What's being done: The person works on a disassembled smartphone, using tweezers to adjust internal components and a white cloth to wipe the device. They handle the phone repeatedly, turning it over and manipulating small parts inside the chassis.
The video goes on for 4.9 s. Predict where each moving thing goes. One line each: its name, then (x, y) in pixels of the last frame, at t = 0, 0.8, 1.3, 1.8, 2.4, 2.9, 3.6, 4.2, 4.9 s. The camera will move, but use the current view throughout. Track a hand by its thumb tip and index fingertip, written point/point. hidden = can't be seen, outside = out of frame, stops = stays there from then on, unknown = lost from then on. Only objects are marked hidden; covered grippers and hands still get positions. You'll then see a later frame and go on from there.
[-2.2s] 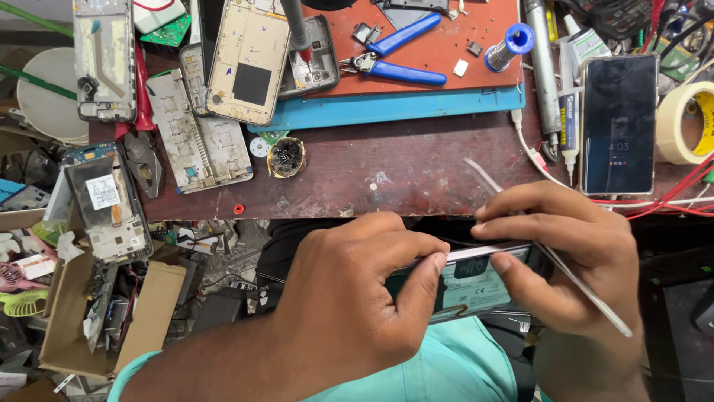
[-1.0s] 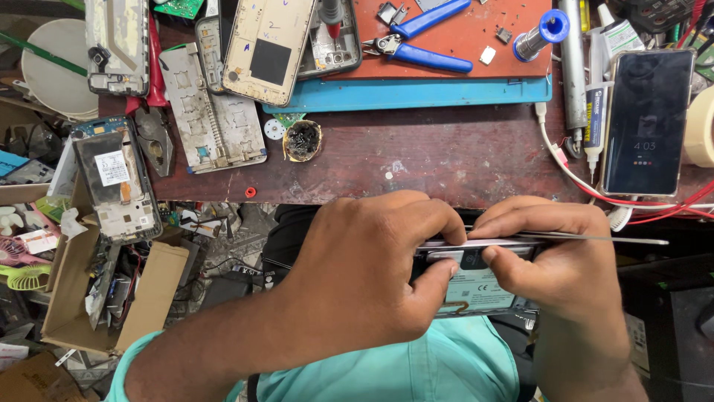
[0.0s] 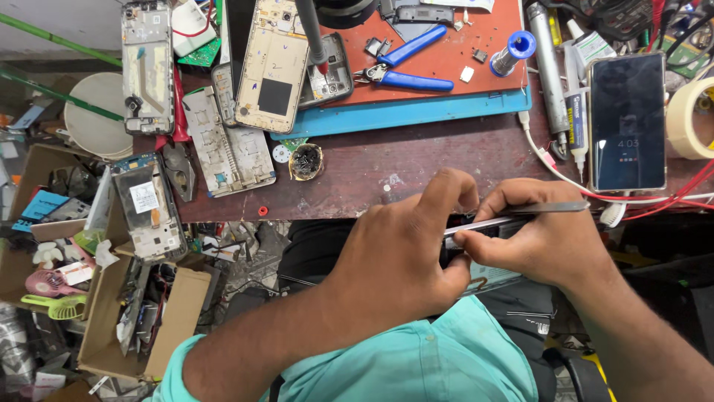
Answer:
disassembled smartphone with exposed battery: (457, 259) (465, 281) (477, 306) (511, 271) (528, 278) (533, 282) (531, 290) (540, 314) (519, 271)
curved metal tweezers: (524, 209) (568, 225) (615, 277) (705, 179) outside (563, 316) (552, 318) (640, 328) (641, 199)
left hand: (462, 254)/(463, 196) (464, 280)/(454, 206) (455, 284)/(453, 215) (464, 283)/(465, 265) (470, 292)/(476, 273) (479, 297)/(480, 280) (474, 287)/(482, 282) (476, 280)/(498, 274) (494, 283)/(498, 276)
right hand: (467, 243)/(486, 230) (507, 219)/(490, 236) (550, 268)/(535, 266) outside/(705, 164) outside (568, 327)/(584, 329) (549, 324)/(566, 336) (660, 331)/(686, 344) (713, 243)/(660, 247)

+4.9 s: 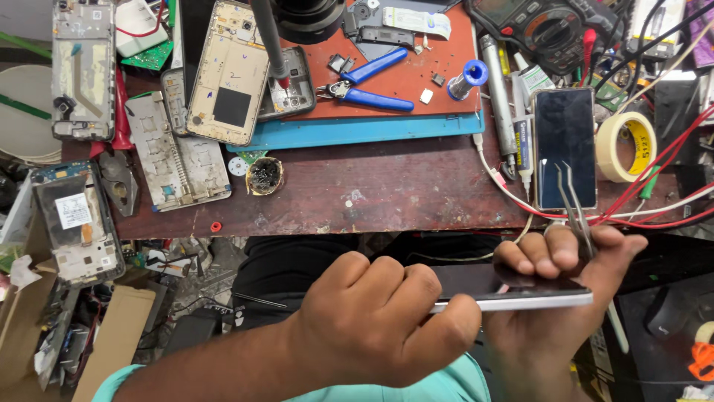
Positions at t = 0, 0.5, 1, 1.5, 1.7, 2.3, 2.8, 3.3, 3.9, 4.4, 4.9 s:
disassembled smartphone with exposed battery: (474, 287) (453, 304) (422, 298) (408, 297) (391, 290) (377, 277) (369, 271) (370, 267) (367, 272) (366, 277) (365, 290)
curved metal tweezers: (578, 218) (600, 309) (596, 363) (577, 320) (574, 334) (569, 361) (558, 365) (536, 356) (542, 364) (530, 361) (517, 374)
left hand: (452, 301)/(456, 295) (434, 296)/(417, 307) (417, 325)/(416, 336) (407, 320)/(403, 331) (384, 329)/(386, 332) (382, 325)/(382, 319) (362, 311)/(371, 324) (360, 295)/(370, 319) (378, 318)/(375, 301) (366, 298)/(380, 282) (389, 364)/(373, 313)
right hand: (636, 258)/(594, 262) (576, 385)/(595, 360) (498, 383)/(515, 363) outside/(569, 359) (624, 382)/(622, 330) (635, 389)/(624, 361) (630, 378)/(615, 363) (599, 383)/(583, 356) (587, 384)/(573, 361) (572, 379)/(560, 355) (551, 384)/(539, 366)

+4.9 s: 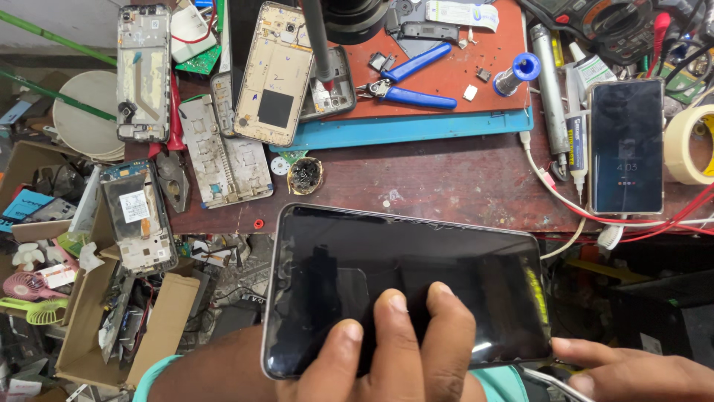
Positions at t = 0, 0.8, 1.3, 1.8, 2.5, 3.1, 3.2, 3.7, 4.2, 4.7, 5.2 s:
disassembled smartphone with exposed battery: (404, 293) (437, 283) (462, 313) (483, 303) (466, 282) (473, 279) (479, 279) (429, 246) (421, 216) (429, 203) (424, 210)
curved metal tweezers: (563, 387) (669, 312) (632, 324) (629, 269) (588, 286) (598, 290) (617, 281) (510, 188) (493, 188) (488, 184) (488, 184)
left hand: (428, 370)/(412, 317) (436, 310)/(430, 298) (478, 325)/(432, 268) (494, 297)/(452, 277) (472, 264)/(456, 260) (486, 283)/(434, 261) (485, 277)/(436, 252) (450, 254)/(431, 220) (433, 214)/(434, 208) (421, 202)/(428, 181) (425, 201)/(424, 189)
right hand: outside/(589, 381) (649, 349)/(638, 305) (635, 321)/(629, 281) (621, 283)/(620, 259) (565, 266)/(571, 269) (590, 283)/(606, 274) (618, 285)/(627, 272) (495, 190)/(507, 169) (493, 190)/(495, 180) (440, 189)/(459, 156) (441, 182)/(475, 171)

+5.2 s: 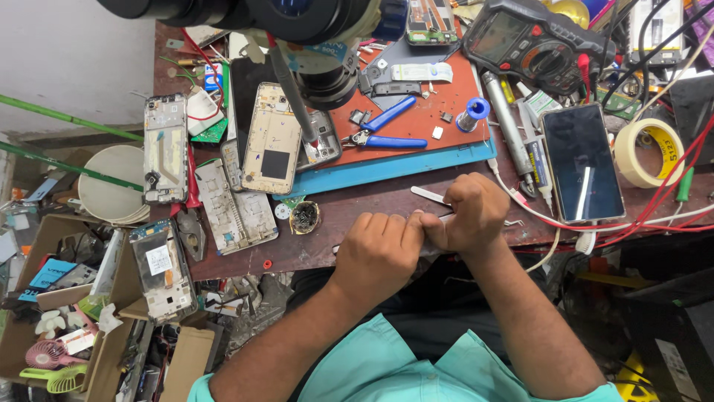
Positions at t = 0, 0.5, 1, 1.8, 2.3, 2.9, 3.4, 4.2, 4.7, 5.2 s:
disassembled smartphone with exposed battery: (413, 237) (420, 225) (464, 254) (407, 234) (399, 207) (392, 203) (569, 265) (509, 282) (528, 339) (462, 261)
left hand: (413, 228)/(411, 218) (420, 227)/(412, 211) (458, 269)/(423, 202) (393, 189)/(380, 177) (417, 228)/(355, 147) (412, 217)/(357, 137) (591, 274)/(583, 181) (523, 281)/(506, 214) (552, 373)/(517, 268) (483, 295)/(435, 212)
right hand: (423, 210)/(453, 197) (441, 206)/(469, 184) (461, 234)/(423, 210) (427, 258)/(400, 232) (412, 245)/(400, 198) (401, 235)/(389, 193) (581, 302)/(557, 256) (520, 309)/(489, 297) (585, 305)/(544, 310) (490, 278)/(487, 274)

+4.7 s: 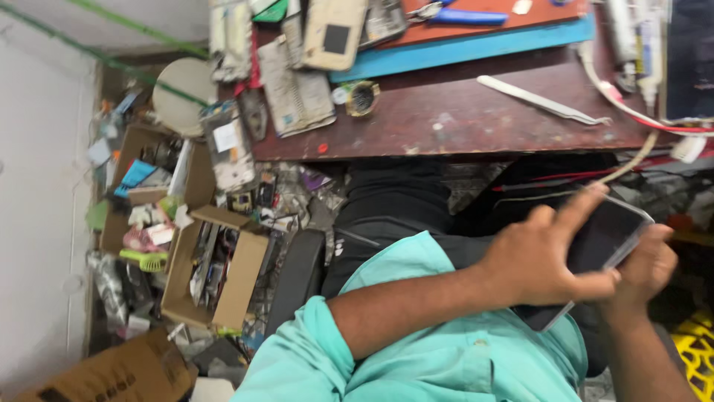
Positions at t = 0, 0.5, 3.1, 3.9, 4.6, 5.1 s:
disassembled smartphone with exposed battery: (586, 259) (525, 167) hidden (482, 100) (456, 137) (453, 131)
left hand: (610, 284)/(590, 180) (545, 196)/(505, 100) unknown
right hand: (663, 232)/(608, 238) (553, 192)/(549, 190) unknown

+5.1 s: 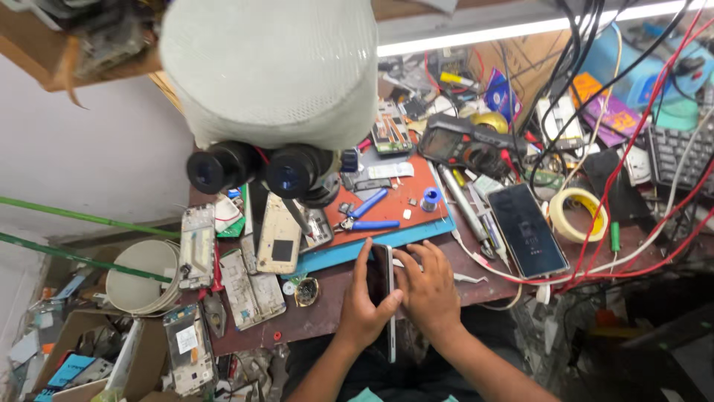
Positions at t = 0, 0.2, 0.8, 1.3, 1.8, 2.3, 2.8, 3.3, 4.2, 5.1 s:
disassembled smartphone with exposed battery: (385, 297) (388, 292) (380, 295) (372, 297) (370, 296) (374, 296) (378, 297) (385, 295) (387, 293) (411, 273)
black smartphone in clear case: (527, 230) (527, 230) (527, 230) (527, 230) (527, 230) (527, 230) (538, 213) (539, 216) (542, 222) hidden
left hand: (400, 294)/(366, 238) (407, 293)/(368, 236) (399, 293)/(366, 236) (386, 296)/(355, 240) (385, 297)/(355, 239) (392, 295)/(360, 238) (396, 295)/(362, 236) (405, 295)/(370, 235) (407, 293)/(371, 234) (397, 259)/(372, 228)
right hand: (398, 272)/(400, 251) (403, 278)/(403, 258) (397, 279)/(396, 265) (392, 284)/(391, 271) (635, 180)/(636, 173) (580, 188)/(605, 173) (542, 219)/(566, 190) (502, 174)/(515, 150) (490, 156)/(489, 118) (425, 271)/(414, 251)

